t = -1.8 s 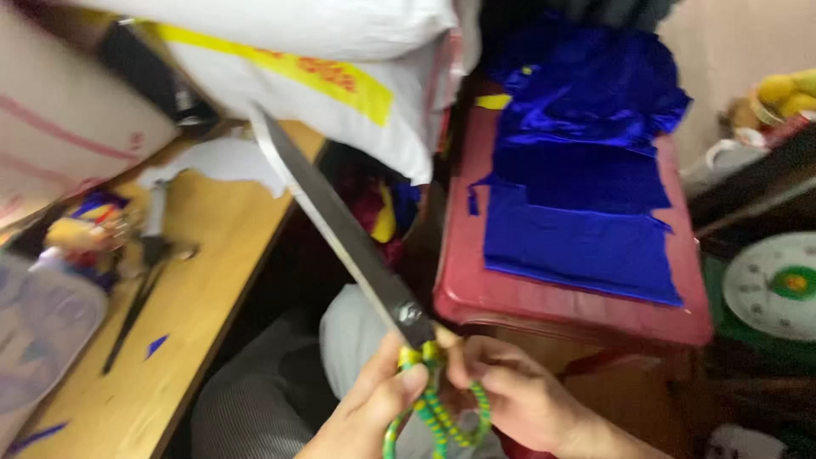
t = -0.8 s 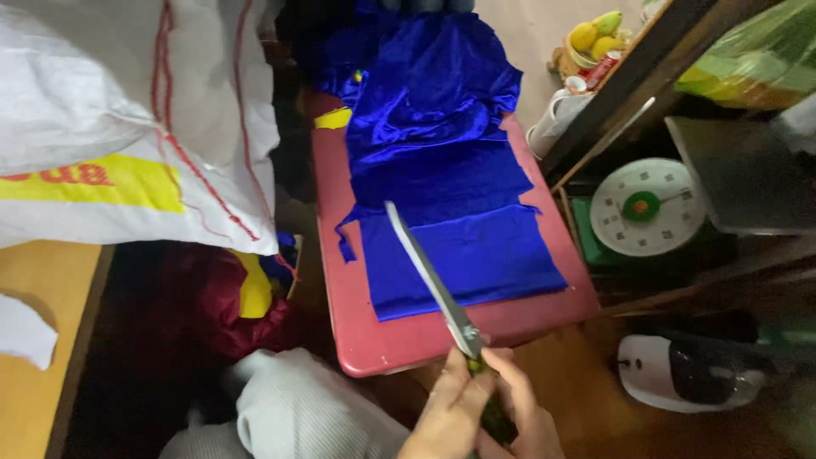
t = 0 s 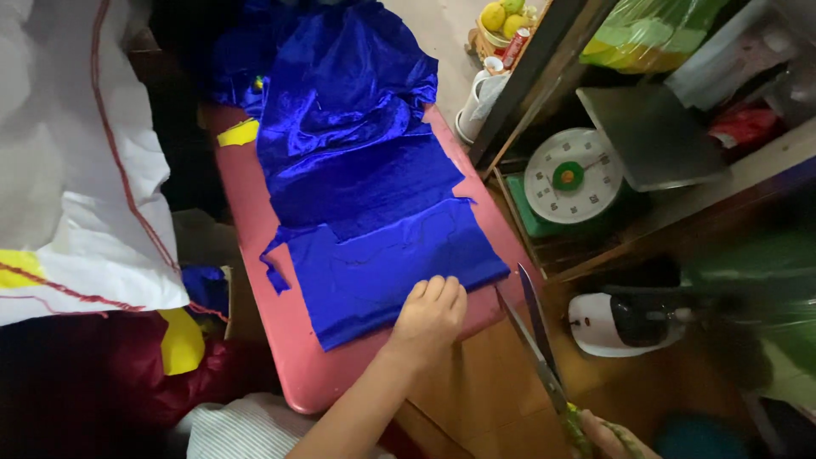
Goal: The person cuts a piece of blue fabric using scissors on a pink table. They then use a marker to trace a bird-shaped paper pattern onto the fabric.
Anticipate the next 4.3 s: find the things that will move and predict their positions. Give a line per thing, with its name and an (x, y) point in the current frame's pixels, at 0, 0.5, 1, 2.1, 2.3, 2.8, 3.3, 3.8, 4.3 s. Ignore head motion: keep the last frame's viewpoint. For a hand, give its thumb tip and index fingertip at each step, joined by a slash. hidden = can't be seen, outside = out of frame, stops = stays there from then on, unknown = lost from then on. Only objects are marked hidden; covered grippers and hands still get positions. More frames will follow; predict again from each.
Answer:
large scissors with green-yellow handles: (553, 382) (542, 365) (530, 322) (512, 285) (509, 286) (522, 289) (506, 271) (526, 246) (514, 176)
left hand: (454, 303)/(456, 297) (459, 285)/(460, 290) (462, 287)/(464, 281) (456, 289)/(462, 284) (458, 287)/(461, 287) (456, 289)/(460, 284) (459, 282)/(460, 285) (455, 280)/(460, 279) (460, 290)/(460, 287)
right hand: (582, 405)/(560, 428) (577, 392)/(550, 391) (544, 342)/(548, 366) (516, 300)/(534, 330) (515, 296)/(532, 325) (532, 290)/(557, 342) (511, 264)/(505, 307) (549, 257)/(551, 277) (552, 181)/(539, 184)

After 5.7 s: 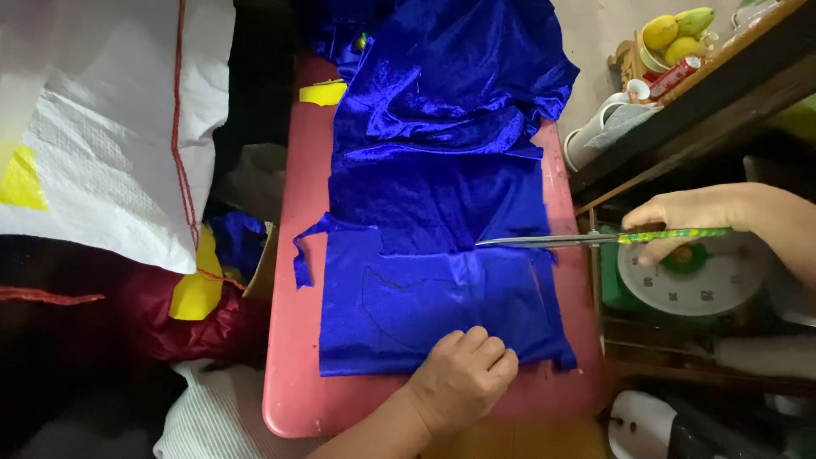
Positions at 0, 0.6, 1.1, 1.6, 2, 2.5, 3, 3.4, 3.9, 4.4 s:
large scissors with green-yellow handles: (597, 238) (632, 239) (678, 248) (605, 246) (599, 244) (576, 253) (555, 255) (548, 257) (516, 260) (487, 259)
right hand: (642, 267)/(650, 257) (674, 263)/(681, 265) (725, 279)/(728, 277) (648, 269)/(643, 272) (640, 267)/(638, 270) (614, 279)/(630, 278) (589, 285)/(603, 274) (581, 283)/(602, 272) (550, 288)/(574, 274) (517, 287)/(538, 274)

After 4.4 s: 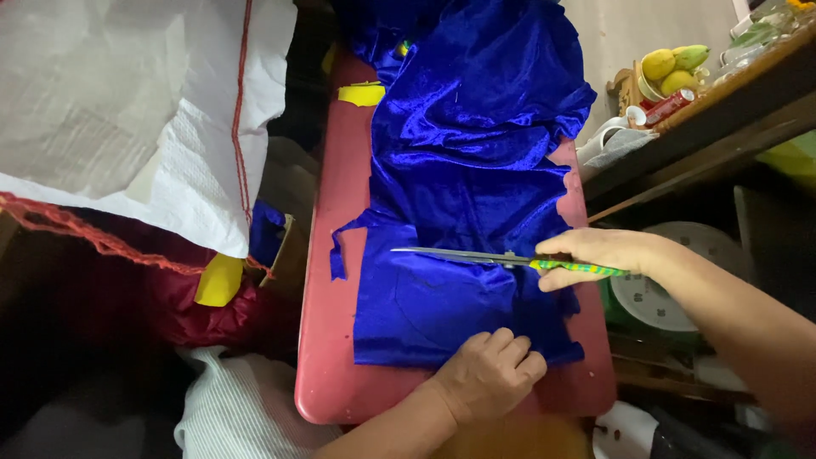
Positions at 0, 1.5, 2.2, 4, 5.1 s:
large scissors with green-yellow handles: (513, 260) (570, 395) outside hidden outside
folded rectangular blue fabric piece: (456, 309) (449, 328) (458, 337) (455, 348) (446, 353)
left hand: (525, 364)/(524, 371) (421, 415)/(439, 391) (351, 377)/(363, 368) (368, 452)/(381, 408) outside/(386, 420)
right hand: (540, 288)/(561, 277) outside/(559, 445) outside unknown

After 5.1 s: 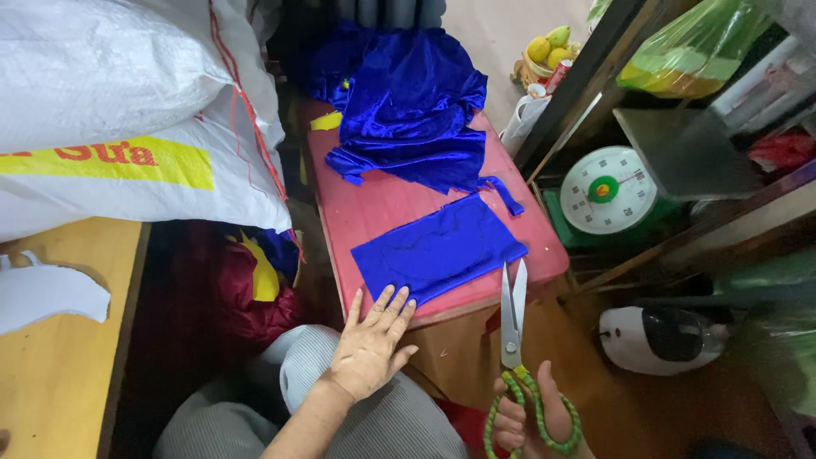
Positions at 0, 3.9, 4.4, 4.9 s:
large scissors with green-yellow handles: (511, 351) hidden (496, 454) (476, 437)
folded rectangular blue fabric piece: (437, 249) (390, 255) stops
left hand: (413, 350)/(414, 302) (421, 274)/(420, 241) (426, 276)/(425, 244) (427, 276)/(425, 244)

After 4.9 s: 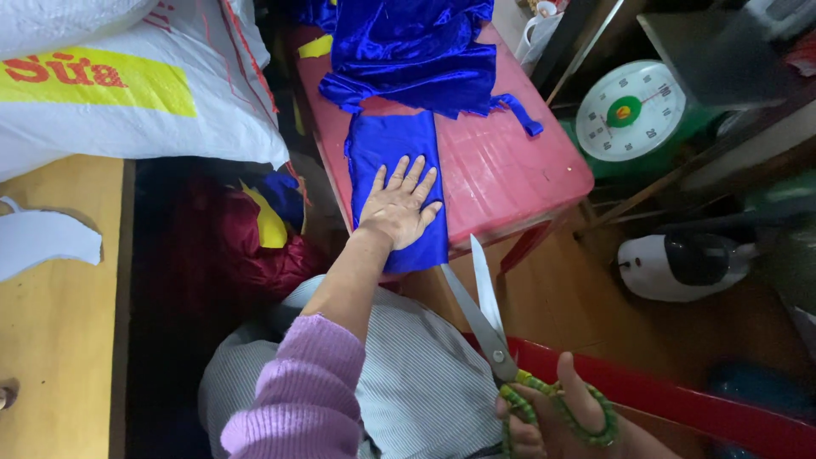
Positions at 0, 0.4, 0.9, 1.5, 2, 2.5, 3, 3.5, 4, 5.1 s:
large scissors with green-yellow handles: (501, 360) (469, 353) (449, 349) (443, 341) (443, 318) (443, 324) (444, 308) (443, 291) (455, 302) (459, 292)
right hand: (562, 350)/(501, 414) (523, 359)/(461, 404) (488, 368)/(436, 396) (472, 360)/(428, 383) (474, 338)/(422, 360) (466, 343)/(434, 367) (474, 322)/(430, 349) (466, 306)/(436, 335) (488, 309)/(445, 348) (495, 299)/(451, 338)

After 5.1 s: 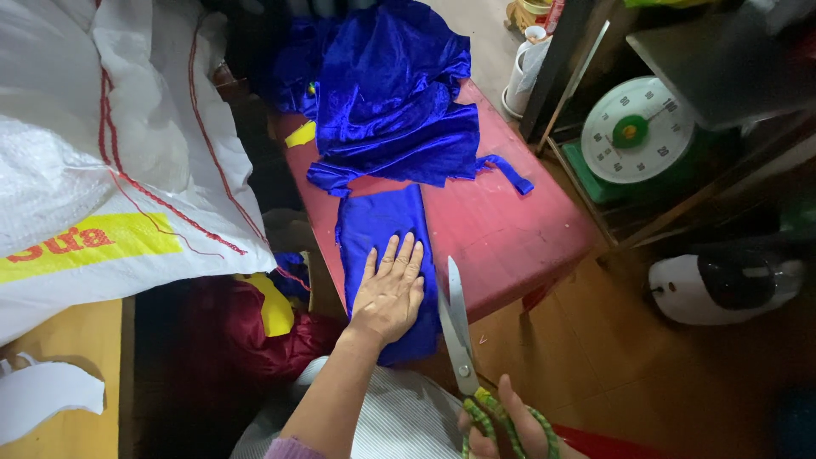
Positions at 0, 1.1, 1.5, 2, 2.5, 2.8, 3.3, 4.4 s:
large scissors with green-yellow handles: (464, 372) (446, 328) (445, 326) (445, 327) (441, 305) (442, 299) (437, 276) (430, 251)
left hand: (420, 280)/(420, 244) (420, 281)/(422, 244) (420, 282)/(421, 244) (417, 257)/(411, 220) (409, 250)/(412, 217) stops
right hand: (503, 377)/(459, 427) (475, 330)/(441, 377) (472, 330)/(445, 375) (474, 328)/(448, 374) (472, 308)/(439, 352) (469, 299)/(440, 344) (472, 270)/(436, 321) (456, 240)/(432, 291)

